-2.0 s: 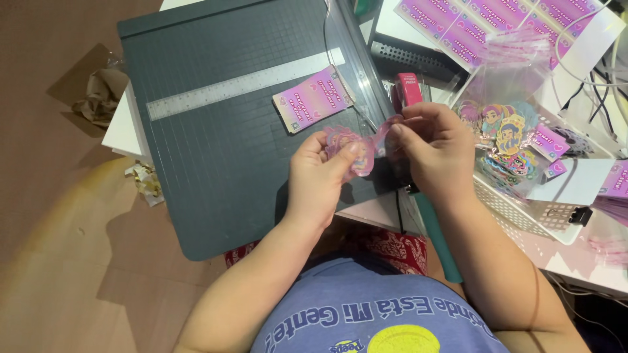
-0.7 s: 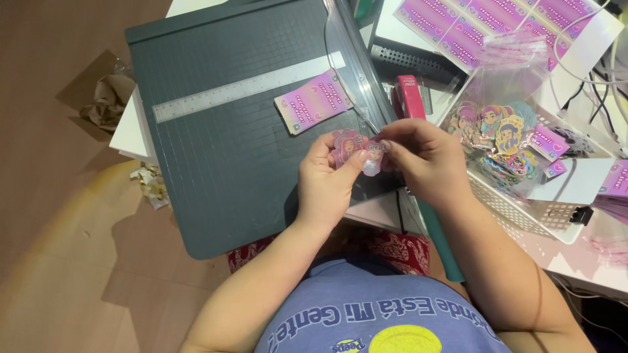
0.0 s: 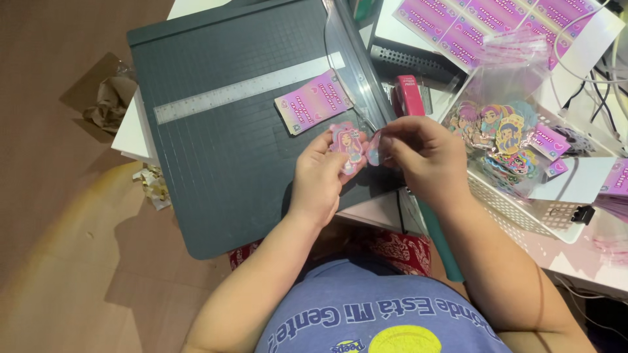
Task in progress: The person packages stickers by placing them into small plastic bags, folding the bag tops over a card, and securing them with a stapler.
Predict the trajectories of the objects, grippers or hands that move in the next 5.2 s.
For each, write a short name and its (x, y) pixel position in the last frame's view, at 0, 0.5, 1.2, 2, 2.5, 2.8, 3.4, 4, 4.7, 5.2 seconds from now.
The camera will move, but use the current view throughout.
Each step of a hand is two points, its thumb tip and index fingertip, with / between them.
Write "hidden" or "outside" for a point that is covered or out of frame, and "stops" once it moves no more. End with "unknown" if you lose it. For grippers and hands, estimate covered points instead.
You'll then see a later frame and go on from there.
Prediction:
bunch of pink stickers: (353, 149) (364, 155) (355, 162) (370, 179) (371, 169) (374, 171) (376, 163) stops
left hand: (349, 153)/(351, 129) (365, 164)/(355, 129) (348, 153)/(350, 129) (367, 188)/(349, 99) (360, 163)/(358, 123) (366, 165)/(363, 134) (369, 158)/(370, 145) (368, 156)/(364, 143) (364, 154)/(358, 154) (366, 160)/(364, 155)
right hand: (385, 140)/(385, 129) (395, 138)/(394, 126) (370, 163)/(370, 151) (367, 174)/(366, 137) (379, 163)/(384, 140) (376, 165)/(382, 139) (379, 160)/(390, 127) (379, 162)/(389, 123) (378, 160)/(388, 123) (374, 164)/(380, 125)

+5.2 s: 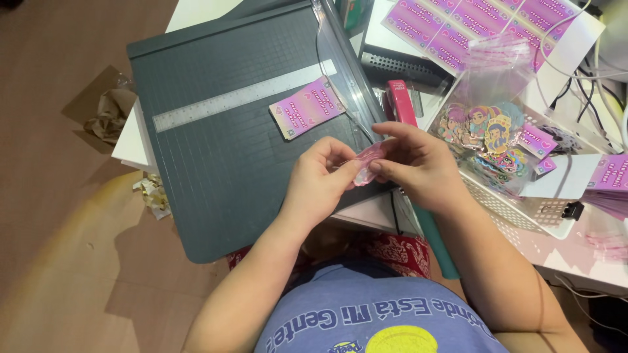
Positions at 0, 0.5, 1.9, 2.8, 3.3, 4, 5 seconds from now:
bunch of pink stickers: (367, 164) (365, 161) (366, 157) (378, 152) (381, 145) (394, 134) (387, 155)
small clear plastic bag: hidden hidden (334, 137) (334, 137) (340, 140) (363, 153) (361, 158)
left hand: (359, 164)/(357, 159) (358, 159)/(353, 156) (354, 149)/(355, 154) (332, 141)/(328, 131) (323, 140)/(325, 133) (356, 172)/(359, 126) (357, 175)/(362, 135)
right hand: (368, 168)/(372, 130) (366, 168)/(374, 130) (370, 161)/(374, 138) (386, 152)/(391, 141) (389, 143)/(397, 134) (403, 132)/(411, 127) (393, 152)/(403, 142)

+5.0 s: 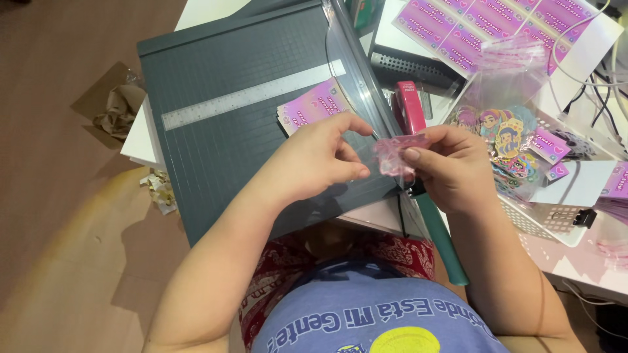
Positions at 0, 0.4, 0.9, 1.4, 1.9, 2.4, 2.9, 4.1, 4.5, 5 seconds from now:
bunch of pink stickers: (394, 156) (389, 164) (383, 168) (385, 154) (387, 161) (386, 151) (386, 148) (376, 157) (375, 157) (357, 157)
small clear plastic bag: (369, 160) (377, 164) (385, 172) (381, 159) (387, 163) (390, 153) (400, 157) (398, 166) (400, 166) (386, 154)
left hand: (364, 175)/(370, 136) (363, 171)/(372, 136) (384, 182)/(395, 137) (371, 167)/(358, 128) (377, 169)/(368, 128) (365, 146)/(338, 118) (384, 153)/(364, 123) (388, 162)/(376, 141) (391, 162)/(378, 144) (367, 151)/(348, 146)
right hand: (401, 153)/(411, 143) (390, 164)/(399, 153) (376, 172)/(385, 161) (390, 152)/(403, 150) (398, 158)/(406, 154) (396, 157)/(406, 154) (397, 154)/(407, 148) (391, 170)/(404, 122) (391, 170)/(401, 125) (414, 146)/(419, 107)

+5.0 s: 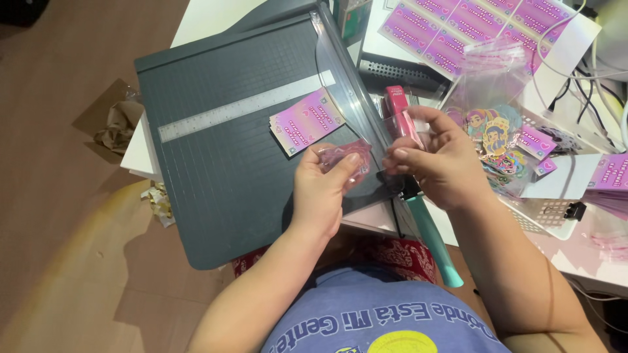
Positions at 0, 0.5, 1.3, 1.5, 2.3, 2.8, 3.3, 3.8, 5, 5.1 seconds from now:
bunch of pink stickers: (348, 162) (362, 171) (362, 206) (360, 207) hidden hidden hidden (399, 199) hidden hidden
small clear plastic bag: (373, 157) (374, 164) (369, 182) (362, 182) (389, 202) (387, 221) (397, 214) (395, 194) (395, 236) (395, 235)
left hand: (358, 155)/(340, 152) (354, 160)/(338, 157) (357, 175)/(356, 170) (355, 158)/(357, 153) (389, 175)/(386, 172) (382, 193)/(390, 196) (389, 190)/(394, 195) (378, 182)/(375, 179) (398, 216)/(403, 215) (397, 212)/(403, 214)
right hand: (402, 148)/(406, 111) (386, 160)/(404, 98) (378, 195)/(380, 123) (374, 200)/(375, 131) (396, 186)/(388, 177) (393, 199)/(400, 201) (399, 189)/(406, 196) (424, 162)/(421, 162) (402, 226)/(406, 227) (403, 224)/(407, 226)

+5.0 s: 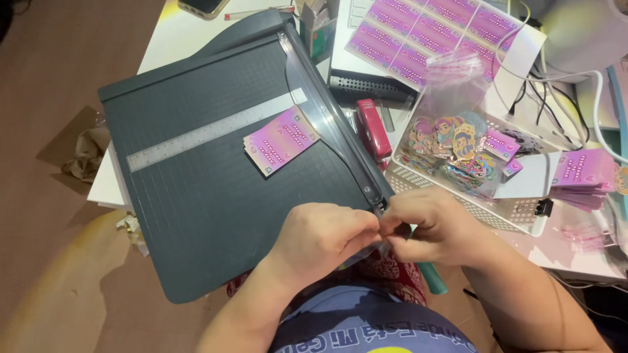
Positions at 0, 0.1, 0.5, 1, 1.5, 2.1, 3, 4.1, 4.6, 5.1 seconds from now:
bunch of pink stickers: hidden hidden hidden hidden hidden hidden hidden (331, 249) (331, 221) (335, 219)
small clear plastic bag: (373, 247) (373, 246) (382, 243) (377, 251) (386, 253) (387, 256) (382, 256) (336, 223) (327, 204) (338, 195)
left hand: (374, 226)/(379, 226) (373, 223)/(379, 225) (369, 222)/(381, 230) (372, 227)/(383, 236) (378, 237)/(380, 242) (370, 242)/(374, 254) (373, 238)/(382, 244) (335, 202)/(331, 200) (302, 175)/(301, 180) (316, 181)/(315, 184)
right hand: (379, 237)/(383, 237) (380, 234)/(384, 236) (386, 229)/(379, 227) (381, 244)/(379, 244) (398, 256)/(397, 248) (403, 252)/(397, 247) (380, 247)/(387, 252) (425, 180)/(433, 188) (406, 144)/(405, 145) (387, 191)/(383, 145)

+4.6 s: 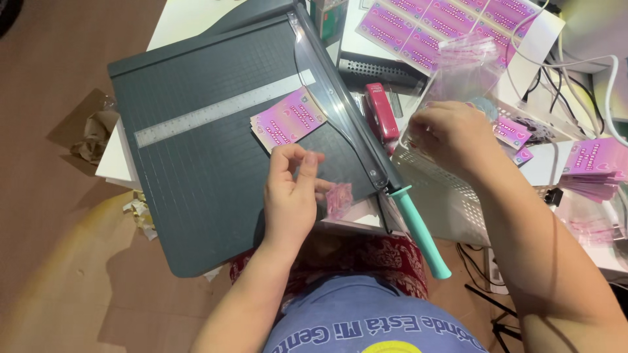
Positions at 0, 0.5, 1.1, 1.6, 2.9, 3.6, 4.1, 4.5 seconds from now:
bunch of pink stickers: (339, 199) (343, 197) (352, 207) (341, 188) (349, 192) stops
small clear plastic bag: (334, 186) (345, 177) (332, 196) (321, 168) (351, 198) stops
stack of pink header cards: (289, 120) (289, 120) (292, 108) (269, 96) (258, 103) stops
single pink header card: hidden hidden hidden hidden (255, 95) (336, 167) (344, 150) (330, 153)
left hand: (310, 154)/(309, 160) (324, 161)/(323, 165) (299, 130)/(295, 106) (273, 118)/(268, 94) (266, 120)/(271, 119) (323, 165)/(325, 152) (327, 172)/(313, 148) (322, 161)/(310, 148)
right hand: (416, 130)/(415, 131) (395, 175)/(393, 128) (357, 193)/(359, 176) (345, 170)/(341, 163) unknown

